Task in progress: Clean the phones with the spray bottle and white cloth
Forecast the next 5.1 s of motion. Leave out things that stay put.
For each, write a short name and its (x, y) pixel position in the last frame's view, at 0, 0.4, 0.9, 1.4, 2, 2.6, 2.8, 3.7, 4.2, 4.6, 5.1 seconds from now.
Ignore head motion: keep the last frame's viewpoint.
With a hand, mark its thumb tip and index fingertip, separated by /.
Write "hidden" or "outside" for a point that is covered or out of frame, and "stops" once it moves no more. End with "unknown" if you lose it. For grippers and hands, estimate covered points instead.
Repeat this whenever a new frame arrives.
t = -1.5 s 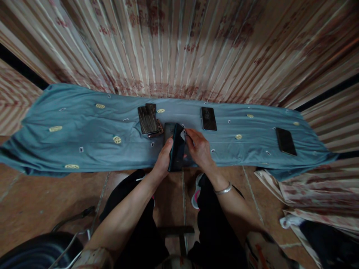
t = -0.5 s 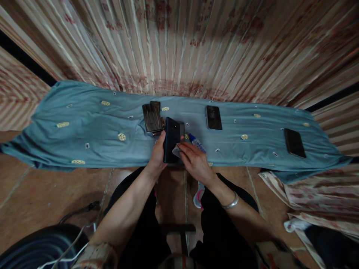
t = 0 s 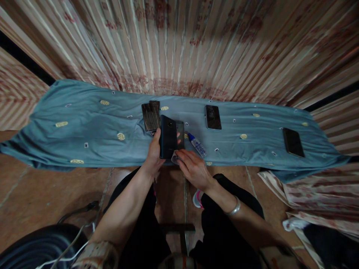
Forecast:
dark blue smartphone: (168, 138) (169, 138) (171, 135) (177, 142) (185, 150) (183, 150) (181, 147) (184, 148) (181, 147) (180, 145) (184, 148)
white cloth: (175, 158) (172, 156) (165, 156) (172, 145) (184, 131) (182, 134) (179, 139) (188, 130) (186, 133) (184, 135) (189, 131)
right hand: (179, 160)/(172, 152) (177, 161)/(168, 153) (173, 161)/(161, 152) (178, 148)/(170, 140) (187, 134)/(182, 127) (186, 137)/(180, 130) (183, 141)/(177, 133) (192, 133)/(186, 126) (190, 135)/(184, 128) (188, 137)/(182, 130) (194, 134)/(187, 127)

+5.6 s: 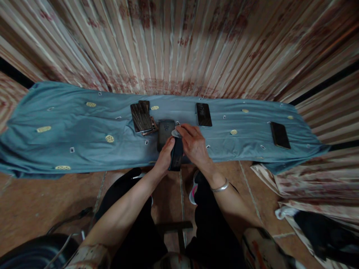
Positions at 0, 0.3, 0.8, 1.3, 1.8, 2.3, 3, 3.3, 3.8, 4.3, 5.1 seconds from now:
dark blue smartphone: (176, 150) (176, 150) (175, 147) (170, 143) (163, 140) (161, 138) (165, 134) (169, 139) (173, 145) (176, 148) (175, 147)
white cloth: (175, 133) (173, 137) (181, 131) (175, 134) (168, 146) (165, 156) (160, 155) (166, 147) (174, 139) (174, 137) (181, 131)
left hand: (175, 137)/(178, 135) (174, 137)/(177, 135) (170, 135)/(177, 134) (162, 134)/(170, 134) (154, 131)/(166, 129) (151, 129)/(166, 128) (151, 128)/(172, 129) (158, 129)/(173, 128) (164, 134)/(177, 132) (169, 134)/(177, 133) (168, 135)/(178, 134)
right hand: (184, 135)/(174, 128) (181, 137)/(172, 130) (186, 133)/(178, 126) (181, 136)/(173, 129) (174, 147)/(165, 141) (170, 159)/(162, 152) (168, 158)/(157, 151) (172, 150)/(162, 142) (178, 141)/(170, 133) (179, 140)/(171, 132) (185, 134)/(179, 127)

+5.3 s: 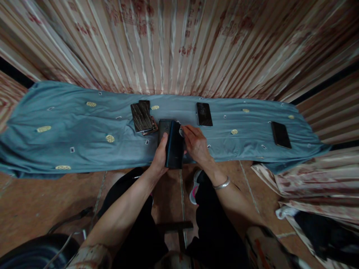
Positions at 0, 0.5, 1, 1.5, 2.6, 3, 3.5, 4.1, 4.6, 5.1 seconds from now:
dark blue smartphone: (175, 146) (173, 143) (170, 141) (167, 138) (177, 146) (180, 152) (181, 153) (178, 147) (175, 144) (169, 140)
white cloth: (181, 132) (177, 136) (173, 143) (165, 153) (173, 140) (177, 135) (181, 131) (185, 131) (180, 134) (174, 142)
left hand: (166, 134)/(178, 133) (164, 129)/(175, 129) (159, 130)/(172, 128) (154, 128)/(172, 126) (169, 135)/(178, 132) (174, 139)/(183, 136) (176, 139)/(187, 142) (172, 136)/(180, 136) (167, 133)/(176, 132) (160, 130)/(171, 128)
right hand: (186, 134)/(179, 127) (181, 138)/(174, 131) (178, 145)/(170, 138) (170, 156)/(162, 148) (177, 143)/(170, 135) (181, 137)/(175, 130) (185, 133)/(178, 127) (187, 133)/(181, 127) (184, 135)/(178, 130) (179, 143)/(172, 137)

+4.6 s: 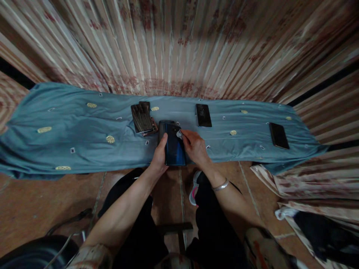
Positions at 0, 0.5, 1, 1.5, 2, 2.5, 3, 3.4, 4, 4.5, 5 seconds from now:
dark blue smartphone: (175, 145) (169, 141) (164, 138) (165, 137) (168, 136) (173, 138) (180, 147) (174, 141) (165, 136) (163, 137) (168, 139)
white cloth: (179, 134) (174, 142) (171, 152) (169, 153) (162, 155) (167, 150) (182, 135) (174, 143) (181, 165) (172, 173) (170, 169)
left hand: (167, 134)/(176, 133) (160, 131)/(171, 129) (154, 128)/(169, 126) (155, 129)/(172, 127) (155, 130)/(175, 130) (164, 129)/(175, 135) (174, 134)/(182, 137) (165, 128)/(173, 132) (155, 124)/(168, 128) unknown
right hand: (183, 136)/(178, 131) (179, 144)/(172, 138) (175, 155)/(169, 149) (172, 157)/(165, 151) (167, 159)/(159, 153) (174, 152)/(163, 144) (186, 136)/(180, 129) (179, 144)/(171, 140) (172, 150)/(174, 156) (161, 162)/(164, 147) (169, 158)/(167, 146)

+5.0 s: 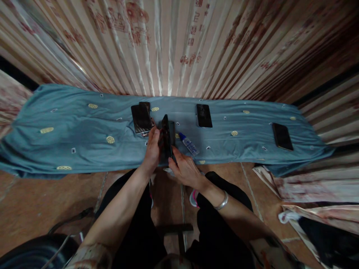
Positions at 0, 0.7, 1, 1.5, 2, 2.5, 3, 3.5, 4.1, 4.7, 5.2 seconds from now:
dark blue smartphone: (168, 140) (168, 135) (169, 137) (169, 138) (176, 145) (175, 148) (170, 143) (165, 137) (163, 136) (167, 138) (172, 142)
white cloth: (169, 170) (188, 160) (187, 152) (185, 137) (191, 125) (175, 122) (162, 132) (155, 147) (158, 155) (171, 146) (178, 137)
right hand: (168, 159)/(166, 147) (183, 141)/(180, 146) unknown

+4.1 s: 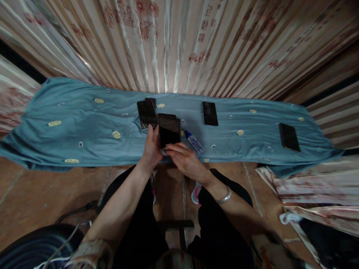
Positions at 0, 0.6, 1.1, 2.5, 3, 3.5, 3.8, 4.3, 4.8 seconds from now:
dark blue smartphone: (169, 132) (173, 135) (178, 139) (177, 140) (170, 133) (166, 133) (171, 140) (174, 140) (176, 139)
white cloth: (164, 151) (177, 143) (184, 134) (169, 132) (163, 150) (179, 170) (189, 170) (190, 167) (190, 164)
left hand: (152, 124)/(167, 118) (156, 124)/(171, 120) (163, 129)/(178, 124) (162, 130)/(177, 127) (152, 125)/(167, 120) (147, 123)/(163, 120) (154, 129)/(170, 127) (160, 132)/(174, 133) (162, 136)/(167, 138)
right hand: (171, 155)/(159, 155) (184, 146)/(174, 145) (190, 138)/(181, 137) (175, 139)/(164, 134) (171, 153)/(160, 153) (180, 162)/(176, 169) (182, 152)/(179, 164) (185, 150)/(183, 157) (185, 149)/(189, 155)

